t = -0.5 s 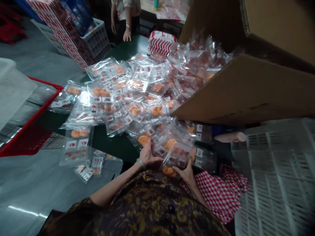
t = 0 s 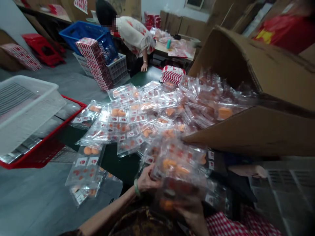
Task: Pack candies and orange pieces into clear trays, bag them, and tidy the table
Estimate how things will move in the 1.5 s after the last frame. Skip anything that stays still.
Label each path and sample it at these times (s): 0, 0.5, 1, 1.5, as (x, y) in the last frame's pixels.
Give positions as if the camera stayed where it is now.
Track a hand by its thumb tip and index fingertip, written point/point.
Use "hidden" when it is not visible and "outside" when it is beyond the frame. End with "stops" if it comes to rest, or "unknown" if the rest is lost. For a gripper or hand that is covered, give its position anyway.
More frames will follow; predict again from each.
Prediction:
bunch of bagged candy trays: (178, 174) (167, 99) (160, 102) (160, 102)
bagged candy tray: hidden (126, 177) (138, 175) (153, 169)
bagged candy tray: hidden (160, 163) (162, 179) (174, 158)
left hand: (163, 187)/(162, 171) (155, 106)/(150, 102) (147, 163)/(137, 148) (155, 157)/(146, 147)
right hand: (175, 202)/(179, 196) (173, 106)/(192, 90) (172, 171)/(184, 173) (173, 152)/(175, 150)

